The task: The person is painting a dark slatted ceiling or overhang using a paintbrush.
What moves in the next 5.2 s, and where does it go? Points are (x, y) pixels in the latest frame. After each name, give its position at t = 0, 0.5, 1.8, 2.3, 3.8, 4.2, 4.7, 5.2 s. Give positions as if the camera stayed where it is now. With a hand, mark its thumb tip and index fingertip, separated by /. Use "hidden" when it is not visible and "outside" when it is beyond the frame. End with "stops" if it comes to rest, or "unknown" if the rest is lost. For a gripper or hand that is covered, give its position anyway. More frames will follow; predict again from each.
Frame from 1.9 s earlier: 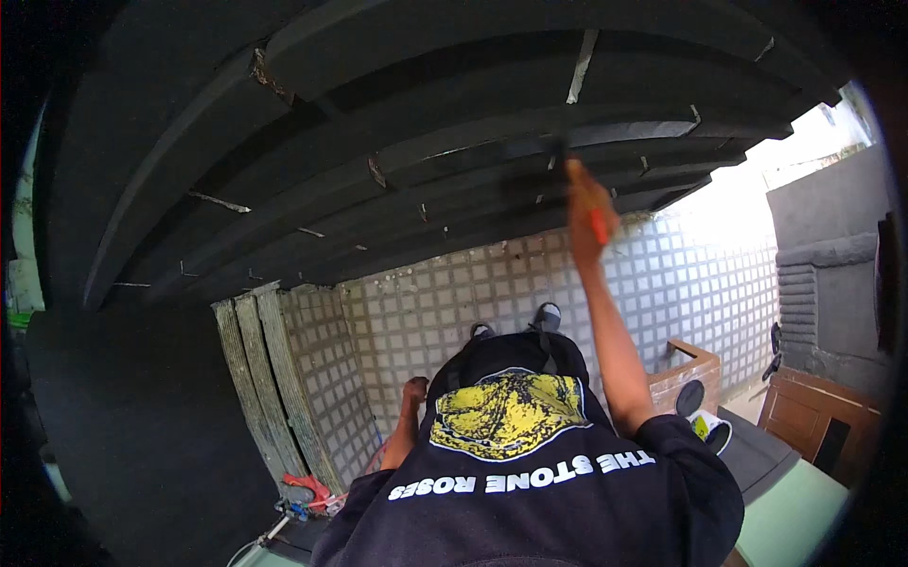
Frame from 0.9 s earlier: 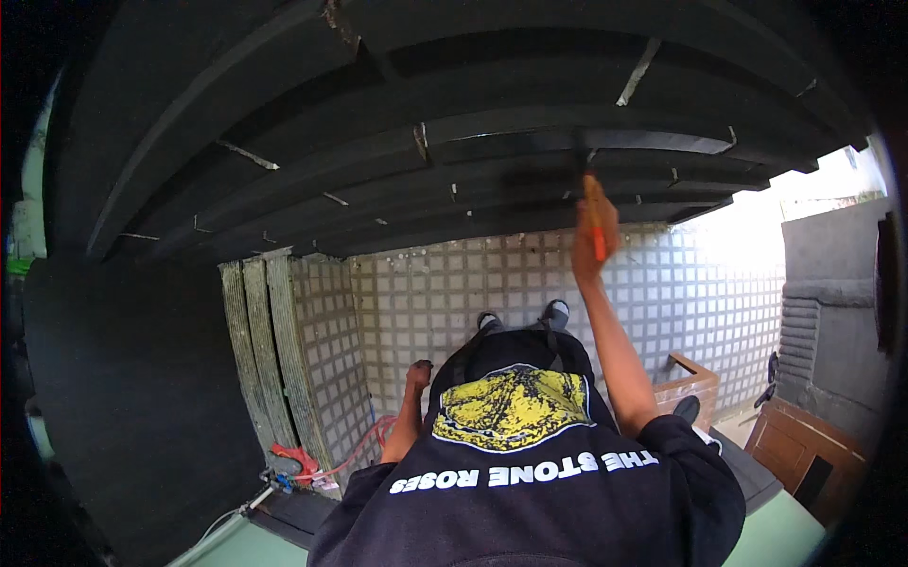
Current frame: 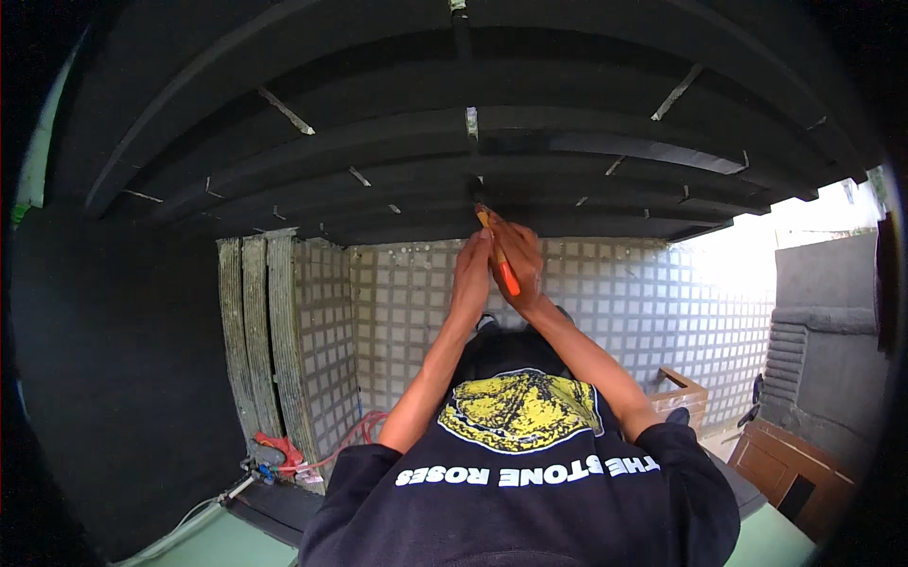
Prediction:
paintbrush with orange-tipped handle: (494, 241) (532, 190) (540, 174) (581, 202) (564, 183) (634, 189) (615, 125) (654, 124)
left hand: (483, 236)/(492, 231) (525, 204)/(521, 207) (553, 199)/(538, 169) (587, 218)/(575, 196) (446, 333)/(438, 325) (454, 344)/(448, 336) (464, 327)/(458, 319) (458, 355)/(456, 354)
right hand: (492, 247)/(495, 225) (561, 261)/(566, 224) (619, 268)/(616, 242) (590, 241)/(593, 206) (559, 192)/(557, 178) (634, 198)/(638, 189) (616, 126)/(609, 115) (650, 119)/(642, 114)

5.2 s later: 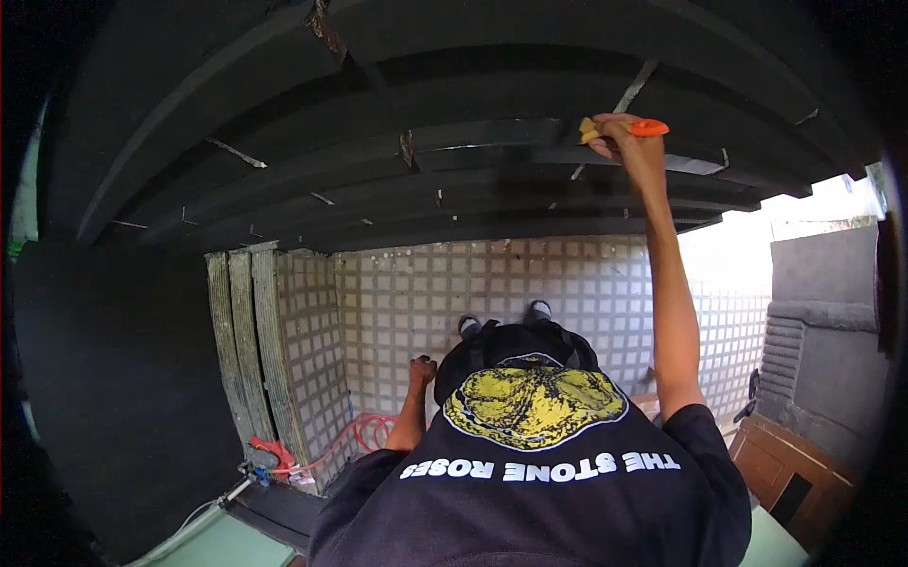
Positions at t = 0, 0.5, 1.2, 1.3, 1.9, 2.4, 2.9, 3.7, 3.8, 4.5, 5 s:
paintbrush with orange-tipped handle: (610, 129) (649, 133) (617, 127) (640, 130) (415, 142) (523, 103) (506, 119) (684, 141) (715, 150) (752, 153) (733, 152)
left hand: (433, 363)/(432, 362) (433, 355)/(434, 355) (435, 368)/(435, 368) (435, 367)/(435, 367) (432, 364)/(433, 365) (433, 372)/(433, 374) (436, 377)/(436, 376) (437, 358)/(437, 361) (441, 359)/(441, 363) (457, 352)/(453, 355) (463, 350)/(460, 351)
right hand: (605, 124)/(597, 119) (649, 134)/(651, 125) (599, 119)/(587, 116) (628, 121)/(617, 118) (419, 147)/(416, 142) (507, 107)/(507, 108) (496, 119)/(492, 115) (687, 135)/(676, 130) (716, 142)/(706, 138) (752, 151)/(744, 145) (740, 152)/(731, 146)

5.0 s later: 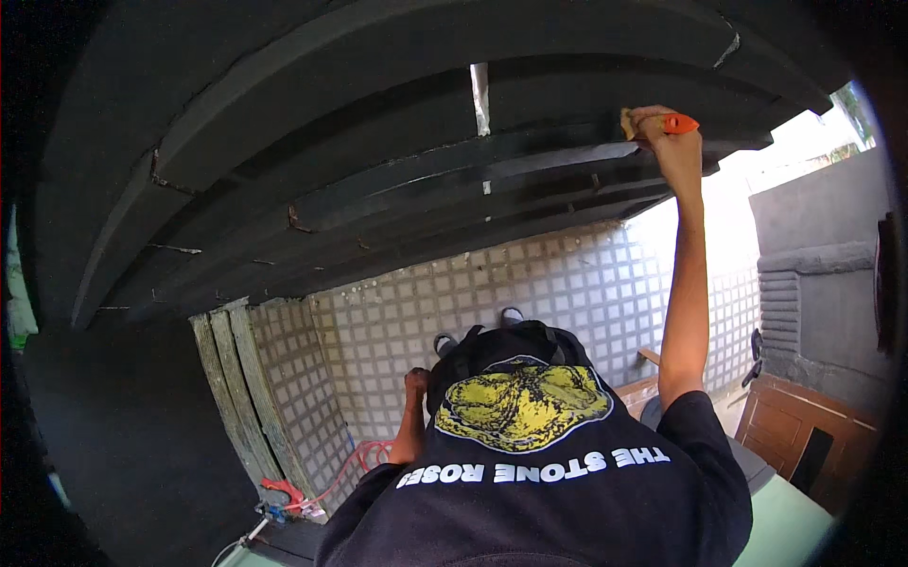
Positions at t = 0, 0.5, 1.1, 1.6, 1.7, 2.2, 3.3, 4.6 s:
paintbrush with orange-tipped handle: (647, 125) (572, 128) (288, 215) (336, 184) (392, 161) (267, 232) (682, 138) (568, 206)
left hand: (428, 374)/(427, 375) (431, 376)/(431, 379) (413, 391)/(415, 393) (390, 398)/(393, 402) (390, 399)/(392, 402) (385, 387)/(388, 389) (409, 377)/(408, 379) (406, 372)/(406, 373)
right hand: (655, 122)/(644, 117) (574, 134)/(574, 125) (293, 218)/(296, 208) (330, 190)/(334, 173) (376, 174)/(378, 156) (267, 239)/(263, 227) (679, 133)/(679, 131) (561, 215)/(568, 199)

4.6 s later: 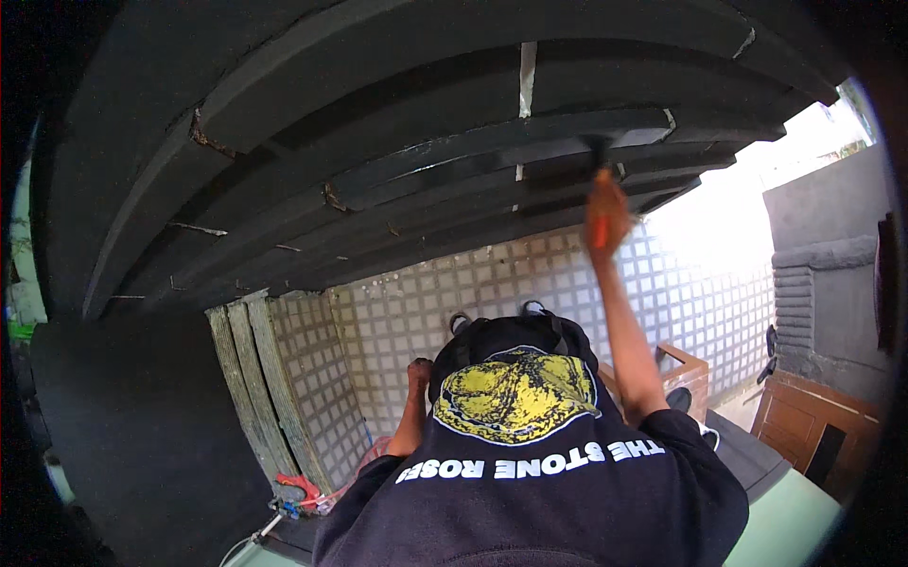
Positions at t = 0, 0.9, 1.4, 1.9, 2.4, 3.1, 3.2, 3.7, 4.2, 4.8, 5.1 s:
paintbrush with orange-tipped handle: (602, 189) (554, 201) (486, 234) (377, 250) (369, 288) (332, 259) (351, 248) (300, 266) (346, 244) (364, 244) (336, 249)
left hand: (431, 363)/(431, 364) (444, 371)/(441, 376) (418, 385)/(421, 389) (394, 368)/(390, 363) (363, 299)/(364, 280) (339, 271)/(330, 256) (357, 260)/(343, 241) (309, 277)/(307, 260) (352, 260)/(342, 239) (365, 263)/(361, 244) (343, 261)/(339, 243)
right hand: (595, 197)/(601, 182) (539, 205)/(541, 188) (471, 243)/(466, 232) (377, 260)/(363, 254) (368, 299)/(362, 291) (429, 296)/(408, 262) (448, 297)/(429, 260) (493, 300)/(480, 267) (534, 315)/(530, 284) (541, 311)/(538, 282) (541, 315)/(540, 286)

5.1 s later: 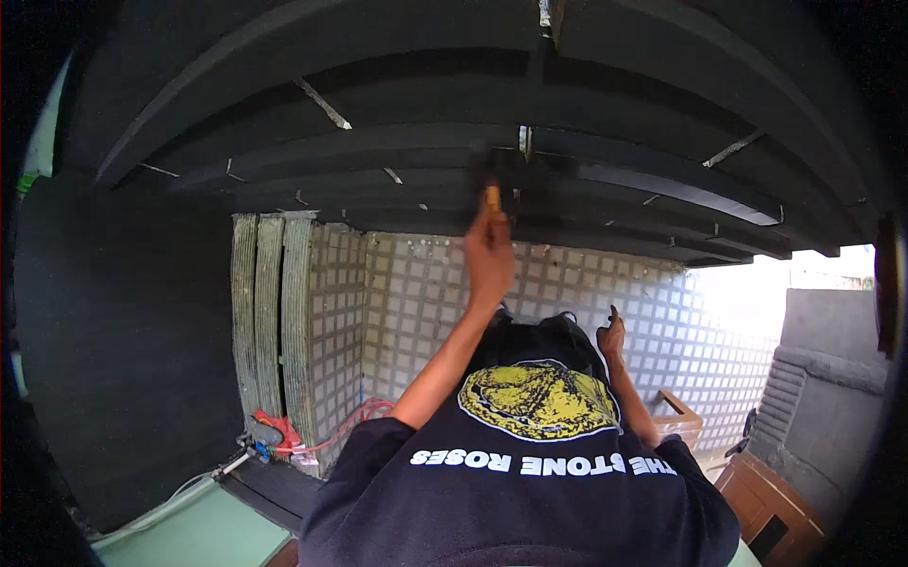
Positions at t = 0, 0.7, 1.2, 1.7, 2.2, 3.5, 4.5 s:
paintbrush with orange-tipped handle: (494, 201) (498, 218) (515, 262) (461, 283) (497, 225) (372, 144) (381, 162)
left hand: (500, 217)/(495, 196) (513, 231)/(502, 209) (521, 274)/(525, 268) (464, 303)/(463, 290) (412, 316)/(417, 299) (317, 298)/(321, 300) (334, 296)/(333, 299)
right hand: (604, 330)/(613, 304) (612, 324)/(617, 300) (563, 288)/(555, 262) (470, 317)/(458, 288) (491, 233)/(496, 218) (375, 168)/(379, 137) (372, 171)/(378, 160)

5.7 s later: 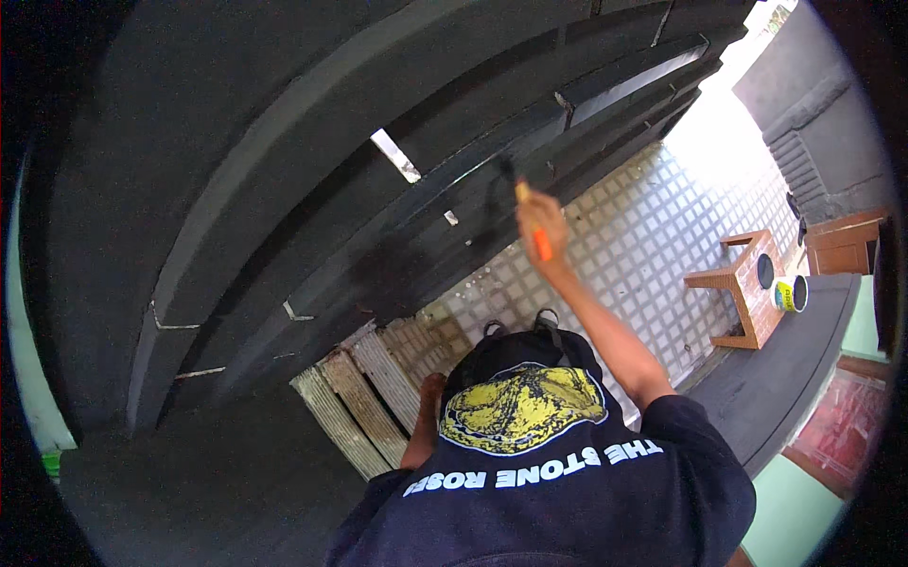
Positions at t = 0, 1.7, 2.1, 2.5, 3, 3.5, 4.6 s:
paintbrush with orange-tipped handle: (528, 207) (526, 197) (523, 194) (494, 230) (444, 299) (441, 272) (351, 319)
left hand: (443, 379)/(443, 379) (443, 374)/(442, 372) (438, 363)/(438, 361) (432, 340)/(432, 340) (422, 290)/(440, 280) (444, 274)/(452, 275) (361, 317)/(364, 323)
right hand: (524, 216)/(525, 209) (519, 203)/(523, 195) (514, 207)/(514, 202) (480, 247)/(479, 236) (441, 308)/(435, 298) (507, 298)/(496, 279) (585, 300)/(575, 285)

